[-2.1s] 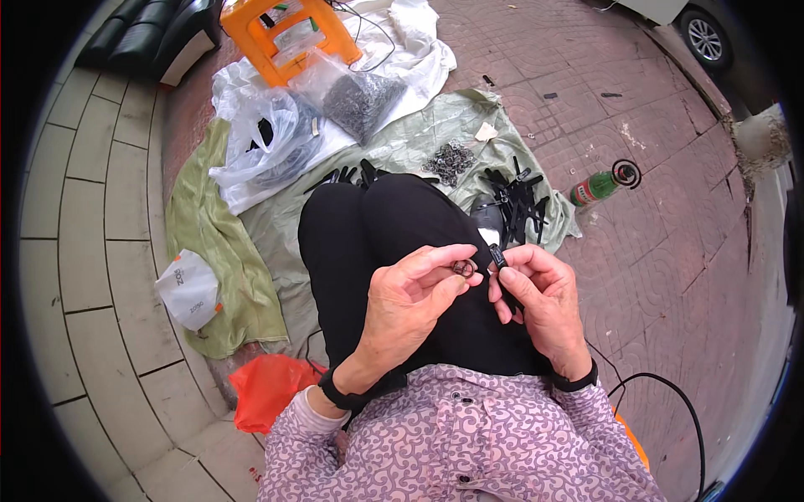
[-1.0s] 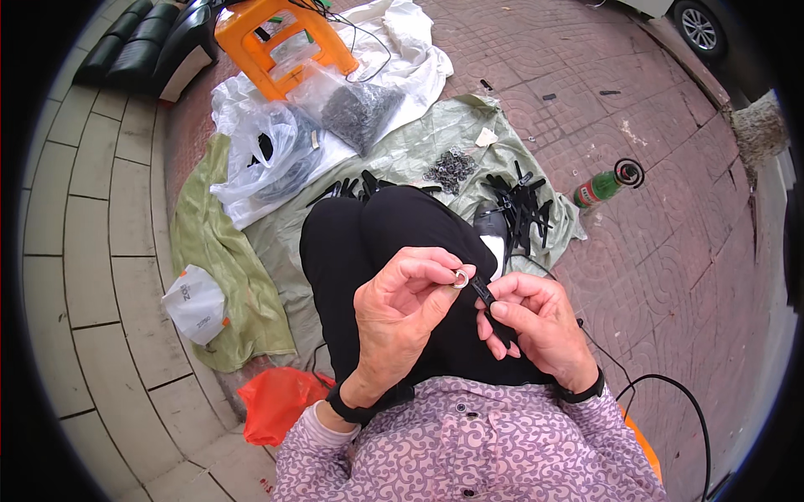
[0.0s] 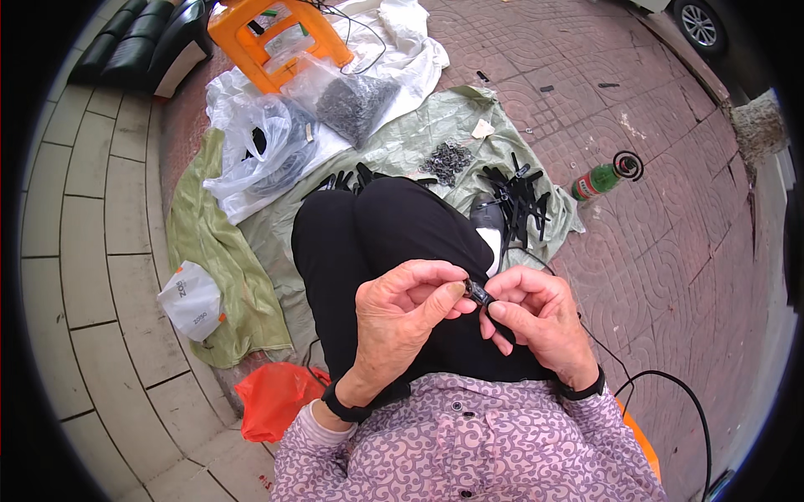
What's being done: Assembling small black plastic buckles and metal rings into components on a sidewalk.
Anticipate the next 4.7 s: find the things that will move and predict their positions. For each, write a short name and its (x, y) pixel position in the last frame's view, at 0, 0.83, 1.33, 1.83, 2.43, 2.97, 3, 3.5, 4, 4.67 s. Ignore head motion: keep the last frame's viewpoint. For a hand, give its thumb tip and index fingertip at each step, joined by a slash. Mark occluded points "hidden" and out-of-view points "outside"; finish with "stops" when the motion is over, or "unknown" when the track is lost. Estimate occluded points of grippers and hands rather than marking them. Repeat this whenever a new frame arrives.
short black strap: (482, 297) (453, 297) hidden hidden hidden hidden hidden hidden hidden hidden
left hand: (453, 284)/(456, 268) (441, 297)/(444, 291) (443, 333)/(435, 348) (406, 381)/(406, 392) (422, 389)/(399, 404) (410, 389)/(389, 405) (409, 390)/(388, 406) (418, 401)/(401, 417) (418, 395)/(404, 410) (416, 386)/(400, 404)
right hand: (496, 303)/(487, 297) (465, 314)/(458, 284) (448, 362)/(463, 347) (431, 423)/(442, 407) (418, 433)/(428, 410) (415, 438)/(440, 412) (413, 438)/(439, 413) unknown

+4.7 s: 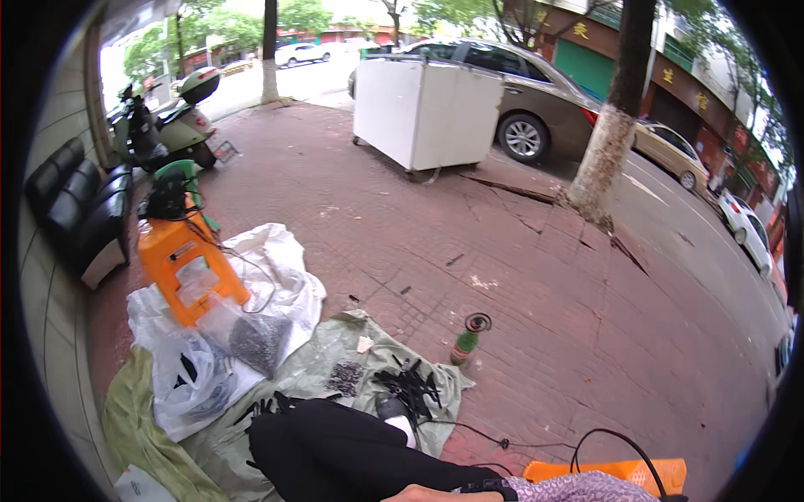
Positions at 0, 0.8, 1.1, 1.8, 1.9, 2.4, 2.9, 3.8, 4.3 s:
short black strap: hidden hidden hidden (411, 467) (404, 464) (403, 451) (406, 439) (406, 462) hidden
small metal ring buckle: hidden hidden hidden (416, 466) (409, 463) (408, 448) (407, 446) (406, 472) hidden
left hand: outside outside outside (397, 463)/(407, 455) (397, 466)/(407, 452) (407, 457)/(410, 441) (404, 453)/(404, 445) (410, 476)/(414, 482) outside
right hand: outside outside outside (426, 464)/(414, 459) (423, 461)/(414, 455) (425, 451)/(423, 446) (418, 456)/(417, 447) (414, 459)/(404, 460) outside/(386, 499)

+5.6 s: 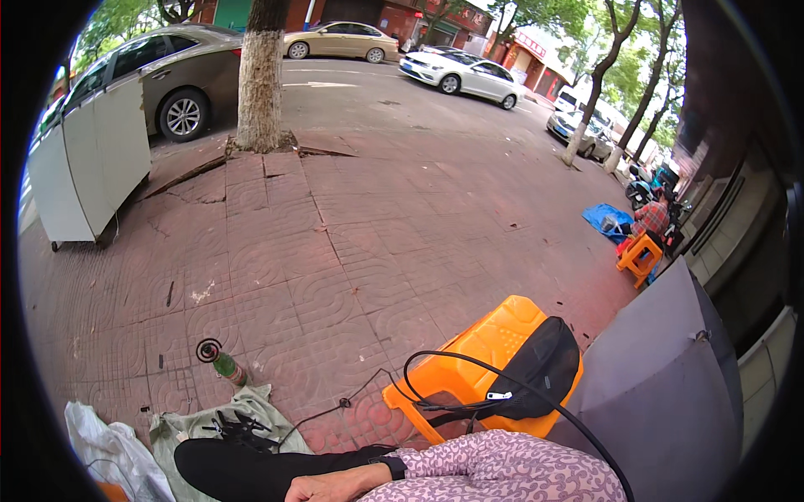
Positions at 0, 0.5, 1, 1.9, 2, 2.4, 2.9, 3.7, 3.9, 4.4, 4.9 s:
short black strap: hidden hidden hidden hidden hidden hidden hidden (293, 485) (262, 447) (274, 450) (286, 452)
small metal ring buckle: hidden hidden hidden hidden hidden hidden hidden (295, 495) (268, 459) (275, 465) (281, 471)
left hand: outside outside outside outside outside outside outside (298, 500)/outside (275, 471)/(281, 461) (282, 473)/(292, 476) (274, 451)/(286, 462)
right hand: outside (294, 501)/outside outside outside outside outside outside (288, 471)/(295, 478) (284, 442)/(282, 440) (277, 456)/(270, 453) (296, 447)/(291, 448)

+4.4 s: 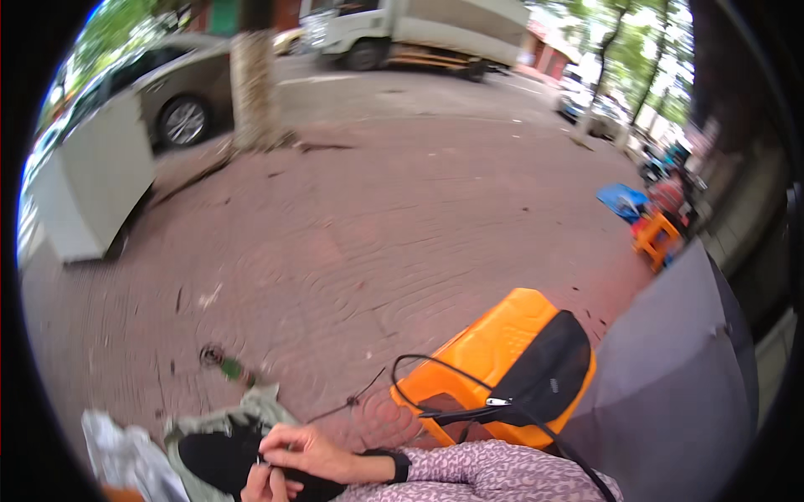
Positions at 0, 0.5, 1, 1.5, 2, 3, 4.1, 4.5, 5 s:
short black strap: (271, 448) (282, 450) (272, 468) (273, 485) (275, 494) (284, 492) (292, 490) (302, 497) outside
small metal ring buckle: (270, 462) (276, 468) (282, 474) (284, 488) (287, 495) (287, 495) (293, 491) (306, 501) outside
left hand: (276, 471)/(286, 474) (271, 448)/(282, 459) (264, 468)/(280, 477) (259, 482)/(273, 488) outside/(281, 483) (287, 499)/(281, 487) (291, 495)/(291, 493) outside outside
right hand: (273, 454)/(267, 450) (291, 446)/(286, 446) (288, 469)/(275, 459) (290, 484)/(281, 468) (291, 488)/(284, 472) (285, 488)/(282, 483) (299, 499)/(280, 484) outside/(294, 498) outside

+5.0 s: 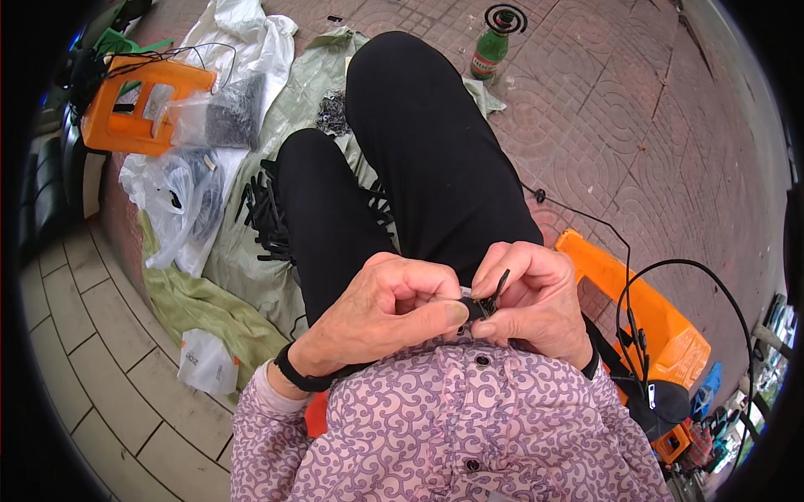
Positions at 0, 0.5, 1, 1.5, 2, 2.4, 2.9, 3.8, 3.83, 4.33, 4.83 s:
short black strap: (486, 302) (471, 298) (482, 273) (501, 247) (503, 258) (504, 269) (506, 279) (510, 282) (509, 282) (507, 281) (501, 282)
small metal ring buckle: (485, 307) (476, 303) (483, 263) (503, 240) (513, 258) (516, 270) (518, 284) (521, 292) (521, 292) (518, 285) (511, 287)
left hand: (459, 311)/(444, 330) (449, 309)/(434, 326) (458, 262)/(460, 242) (478, 227)/(459, 242) (489, 224)/(477, 249) (478, 217)/(480, 255) (483, 224)/(483, 258) (496, 244)/(475, 277) (496, 244)/(475, 277) (490, 252)/(462, 279) (485, 257)/(457, 281)
right hand: (477, 335)/(486, 297) (477, 324)/(478, 290) (496, 271)/(486, 249) (505, 258)/(511, 226) (505, 278)/(513, 243) (514, 281)/(522, 256) (511, 298)/(522, 276) (514, 306)/(530, 284) (514, 306)/(531, 285) (515, 298)/(528, 276) (506, 300)/(519, 274)

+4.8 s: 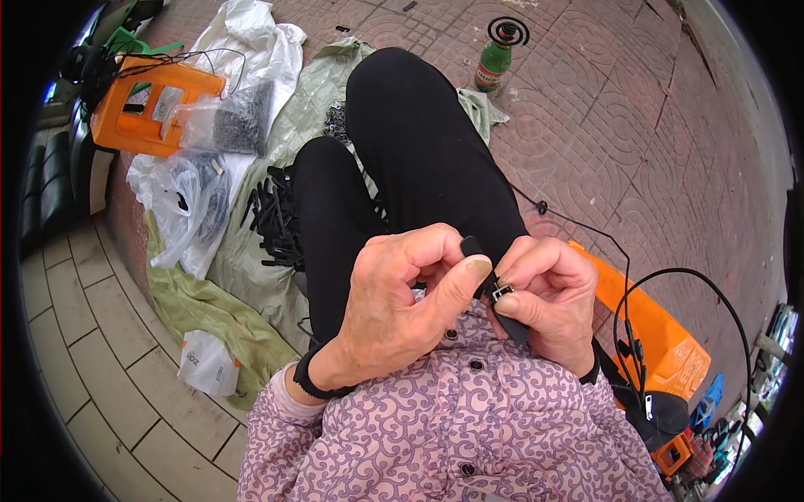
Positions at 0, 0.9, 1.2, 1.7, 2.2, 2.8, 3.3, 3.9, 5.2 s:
short black strap: (492, 287) (488, 289) (485, 289) (482, 290) (481, 290) (481, 291) (473, 303) (471, 312) (451, 301)
small metal ring buckle: (502, 292) (495, 291) (494, 291) (488, 291) (485, 291) (479, 283) (464, 287) (459, 296) (451, 284)
left hand: (477, 263)/(451, 286) (467, 272)/(459, 281) (469, 271)/(444, 291) (469, 274)/(439, 286) (463, 271)/(439, 295) (462, 285)/(439, 296) (454, 302)/(450, 288) (455, 314)/(451, 289) (437, 294)/(440, 271)
right hand: (498, 305)/(510, 280) (494, 301)/(500, 280) (494, 301)/(499, 282) (490, 301)/(498, 282) (489, 299)/(496, 282) (483, 293)/(489, 279) (476, 296)/(476, 282) (468, 298)/(479, 278) (462, 295)/(458, 267)

